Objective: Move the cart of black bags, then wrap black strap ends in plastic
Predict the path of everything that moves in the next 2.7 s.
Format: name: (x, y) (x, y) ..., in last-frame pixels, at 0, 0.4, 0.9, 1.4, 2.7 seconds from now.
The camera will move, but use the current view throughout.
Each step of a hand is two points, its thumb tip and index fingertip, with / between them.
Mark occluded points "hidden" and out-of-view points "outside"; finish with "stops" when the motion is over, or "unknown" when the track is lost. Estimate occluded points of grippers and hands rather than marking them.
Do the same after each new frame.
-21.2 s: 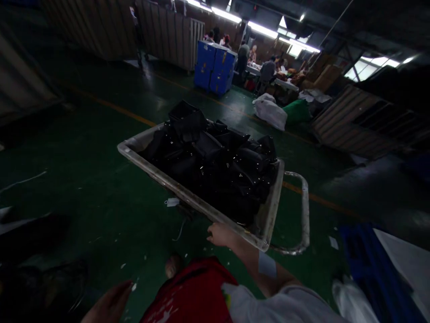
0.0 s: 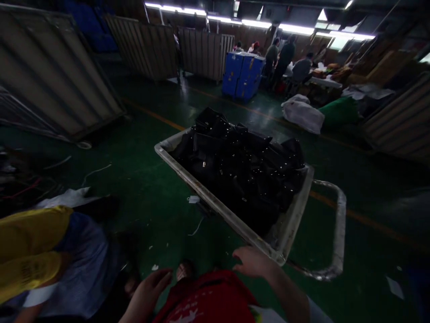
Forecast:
black bag with metal studs: hidden (225, 181) (227, 174) (220, 172) (227, 171)
left hand: (171, 274)/(173, 273) (175, 215)/(177, 219) (164, 196)/(164, 202) (183, 192)/(182, 200) (208, 149)/(206, 152)
right hand: (235, 269)/(233, 260) (225, 211)/(227, 214) (231, 184)/(234, 183) (224, 184)/(225, 179) (235, 179)/(234, 181)

